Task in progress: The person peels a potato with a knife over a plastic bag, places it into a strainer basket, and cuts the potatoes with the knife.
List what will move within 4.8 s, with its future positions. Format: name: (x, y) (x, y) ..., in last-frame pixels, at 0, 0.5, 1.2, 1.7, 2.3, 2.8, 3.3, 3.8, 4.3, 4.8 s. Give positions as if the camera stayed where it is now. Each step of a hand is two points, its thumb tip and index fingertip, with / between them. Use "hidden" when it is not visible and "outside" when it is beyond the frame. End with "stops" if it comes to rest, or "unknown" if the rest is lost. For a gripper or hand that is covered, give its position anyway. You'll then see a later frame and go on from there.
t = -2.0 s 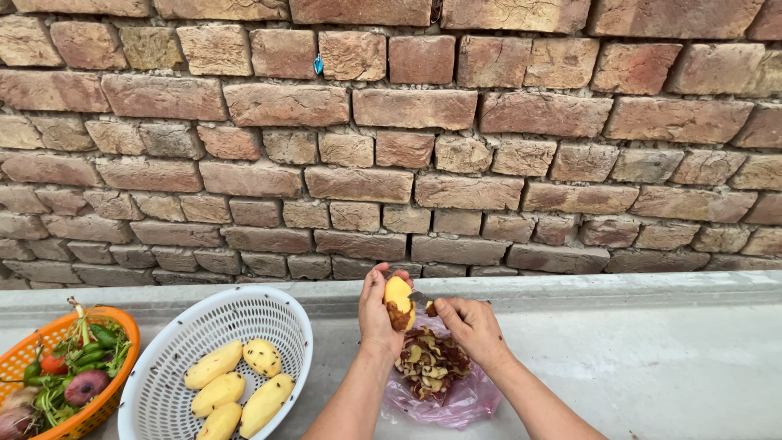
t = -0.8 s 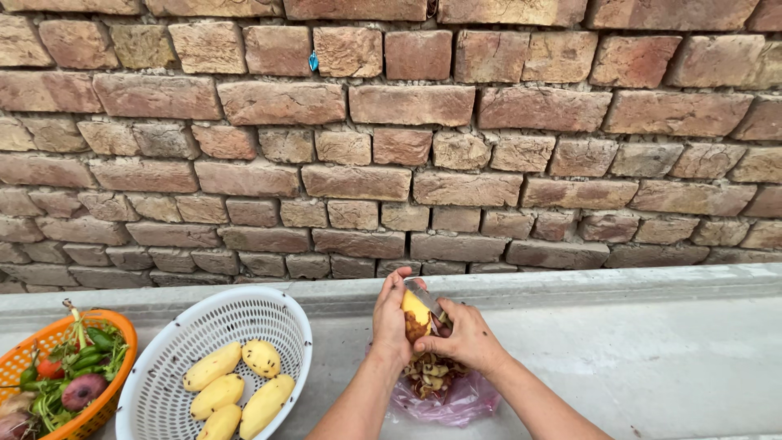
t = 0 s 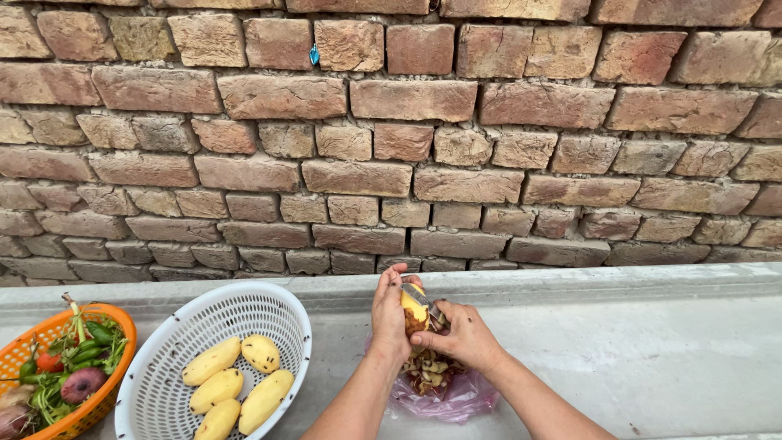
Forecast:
potato: (414, 310) (411, 307) (405, 305) (400, 306) (398, 303) (407, 292) (395, 290) (390, 296) (393, 299) (401, 302)
small kitchen knife: (429, 307) (426, 308) (421, 313) (417, 315) (412, 318) (422, 305) (416, 309) (437, 298) stops
left hand: (392, 273)/(406, 269) (387, 273)/(400, 268) (378, 274)/(389, 269) (372, 280)/(381, 273) (369, 281)/(378, 275) (393, 270)/(384, 261) (381, 267)/(377, 261) (376, 276)/(374, 263) (377, 279)/(382, 263) (391, 282)/(392, 264)
right hand: (411, 341)/(430, 325) (411, 338)/(427, 330) (408, 333)/(431, 332) (405, 331)/(430, 332) (405, 327)/(419, 328) (418, 313)/(422, 319) (417, 326)/(423, 320) (431, 306)/(440, 297) (436, 310)/(430, 288) (434, 310)/(429, 286)

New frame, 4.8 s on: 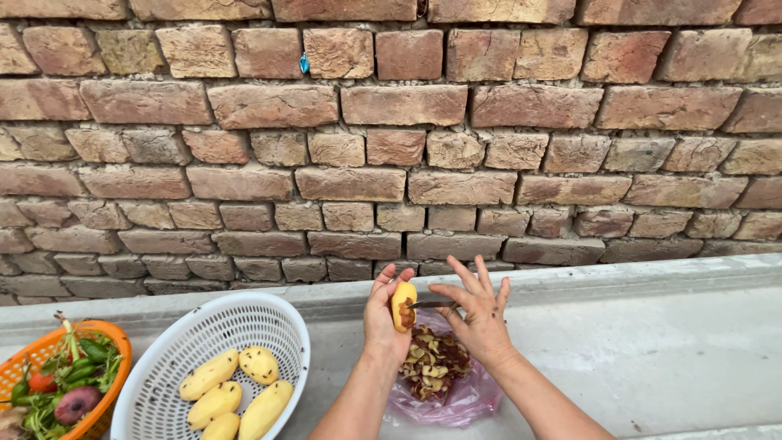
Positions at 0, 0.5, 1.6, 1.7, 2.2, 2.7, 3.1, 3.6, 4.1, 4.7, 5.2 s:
small kitchen knife: (440, 304) (437, 308) (429, 301) (427, 301) (425, 306) (423, 310) (421, 311) (420, 316) (415, 323) (424, 308) (424, 311)
left hand: (392, 285)/(393, 267) (396, 285)/(396, 268) (400, 286)/(405, 269) (401, 285)/(407, 271) (397, 286)/(405, 272) (404, 287)/(404, 273) (404, 288)/(403, 274) (403, 290)/(402, 276) (404, 288)/(398, 275) (410, 286)/(402, 272) (412, 287)/(405, 272)
right hand: (436, 312)/(431, 288) (435, 316)/(427, 292) (408, 341)/(439, 296) (408, 345)/(434, 306) (407, 336)/(433, 320) (407, 336)/(430, 326) (407, 336)/(428, 321) (405, 336)/(429, 332) (406, 332)/(425, 332) (405, 345)/(431, 314) (407, 341)/(431, 317)

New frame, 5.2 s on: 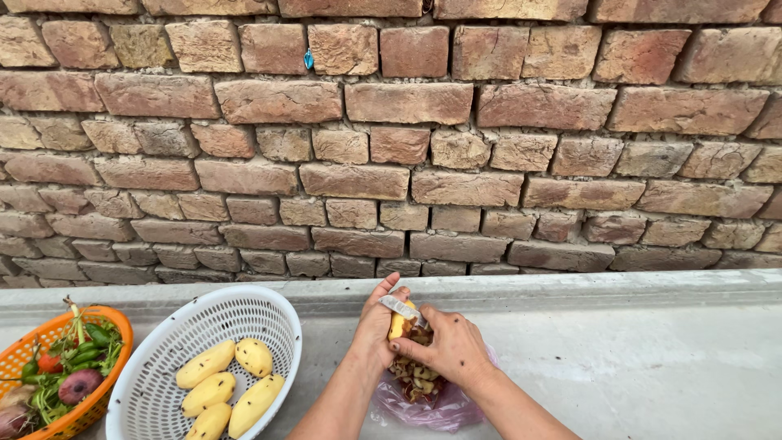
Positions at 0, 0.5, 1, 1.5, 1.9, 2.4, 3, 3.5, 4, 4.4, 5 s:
potato: (402, 321) (402, 321) (400, 317) (397, 312) (398, 313) (383, 306) (376, 301) (377, 303) (395, 313) stops
small kitchen knife: (413, 315) (408, 319) (404, 321) (398, 324) (403, 321) (403, 324) (415, 309) (419, 302) (416, 309) stops
left hand: (404, 291)/(398, 275) (406, 293)/(398, 277) (398, 292)/(390, 281) (393, 289)/(385, 281) (391, 285)/(386, 278) (378, 287)/(375, 271) (366, 280)/(367, 262) (366, 277)/(371, 260) (388, 283)/(394, 266) (391, 284)/(401, 269) (395, 285)/(399, 272)
right hand: (392, 346)/(421, 322) (392, 343)/(414, 327) (390, 339)/(416, 333) (393, 333)/(414, 337) (400, 325)/(408, 334) (398, 336)/(403, 337) (404, 320)/(416, 320) (413, 316)/(418, 305) (392, 353)/(422, 320) (393, 351)/(423, 314) (391, 347)/(420, 321)

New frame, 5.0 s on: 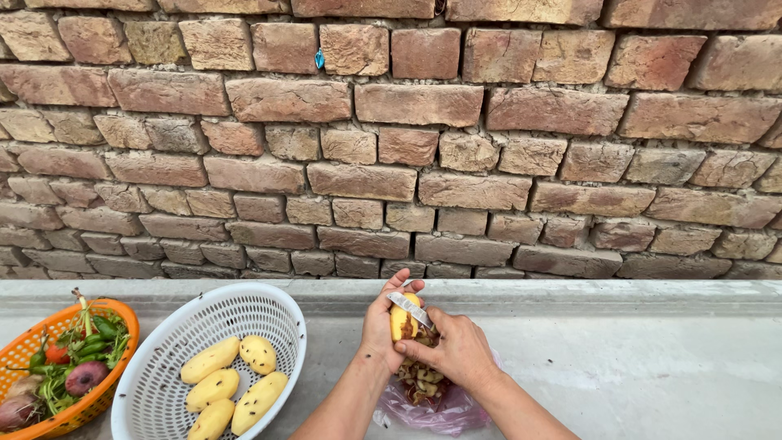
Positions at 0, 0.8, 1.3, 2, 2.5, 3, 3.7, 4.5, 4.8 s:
potato: (404, 317) (404, 316) (403, 315) (401, 315) (400, 315) (399, 315) (415, 310) (391, 278) (382, 278)
left hand: (402, 286)/(406, 273) (401, 288)/(404, 273) (398, 289)/(398, 274) (395, 290)/(396, 276) (393, 290)/(394, 276) (392, 291)/(392, 276) (404, 286)/(417, 279) (388, 283)/(379, 251) (380, 288)/(369, 252)
right hand: (397, 349)/(426, 324) (397, 346)/(419, 330) (397, 345)/(416, 317) (397, 342)/(416, 317) (396, 341)/(415, 314) (395, 341)/(414, 314) (411, 322)/(432, 332) (425, 311)/(433, 324) (420, 321)/(442, 319)

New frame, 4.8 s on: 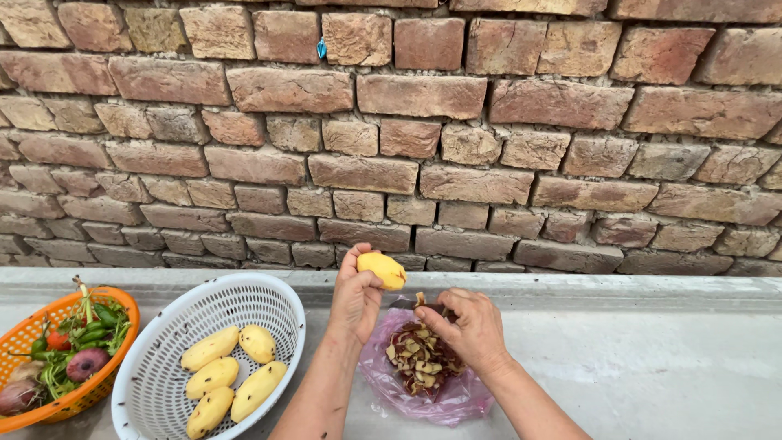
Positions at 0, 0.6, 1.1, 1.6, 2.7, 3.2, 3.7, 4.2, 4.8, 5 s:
potato: (381, 270) (384, 261) (397, 265) (414, 288) (418, 280) (401, 271) (376, 273) (367, 281) (381, 279) (393, 276)
small kitchen knife: (424, 307) (429, 306) (442, 291) (436, 289) (440, 286) (430, 290) (434, 290) (437, 294) (437, 282) (437, 289)
left hand: (378, 281)/(369, 245) (379, 262)/(367, 240) (391, 266)/(386, 242) (405, 284)/(417, 258) (411, 279)/(412, 260) (405, 274)/(389, 251) (359, 262)/(371, 241) (348, 255)/(368, 255) (387, 266)/(381, 250) (411, 285)/(400, 257)
right hand: (418, 313)/(440, 312) (429, 300)/(443, 306) (415, 316)/(447, 302) (409, 324)/(444, 308) (428, 298)/(451, 306) (426, 297)/(446, 314) (445, 282)/(445, 299) (426, 297)/(443, 315) (436, 292)/(441, 284) (428, 303)/(432, 281)

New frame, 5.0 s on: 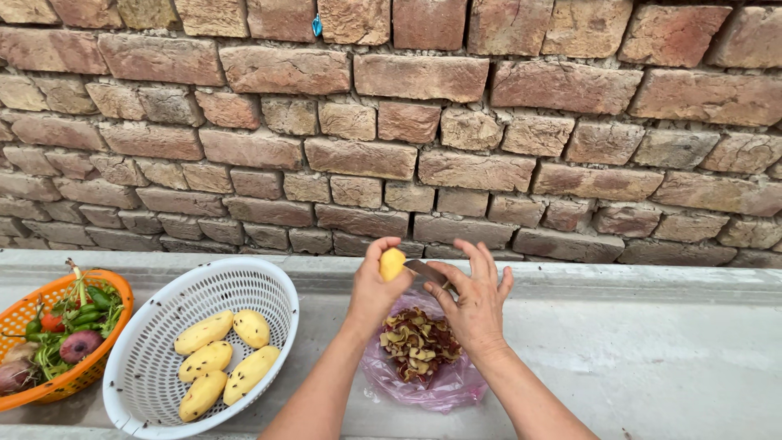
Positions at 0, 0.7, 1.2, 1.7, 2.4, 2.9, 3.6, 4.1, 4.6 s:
potato: (391, 263) (389, 275) (376, 296) (402, 301) (363, 290) (248, 323) (315, 358) stops
small kitchen knife: (436, 276) (438, 275) (457, 304) (482, 267) (464, 261) (455, 273) (378, 270) (322, 267) (319, 278)
pink plastic bag with potato peels: (423, 350) (423, 350) (430, 353) (437, 347) (439, 358) stops
left hand: (409, 272)/(398, 244) (402, 284)/(396, 256) (388, 313)/(379, 289) (417, 318)/(410, 294) (377, 303)/(368, 276) (254, 346)/(247, 314) (305, 328)/(325, 286) (153, 298)/(146, 243) (101, 375)/(139, 321)
right hand: (426, 290)/(431, 268) (433, 287)/(439, 279) (468, 322)/(462, 306) (498, 284)/(491, 267) (473, 278)/(475, 264) (458, 285)/(460, 273) (330, 268)/(315, 275) (336, 272)/(325, 242) (309, 287)/(322, 272)

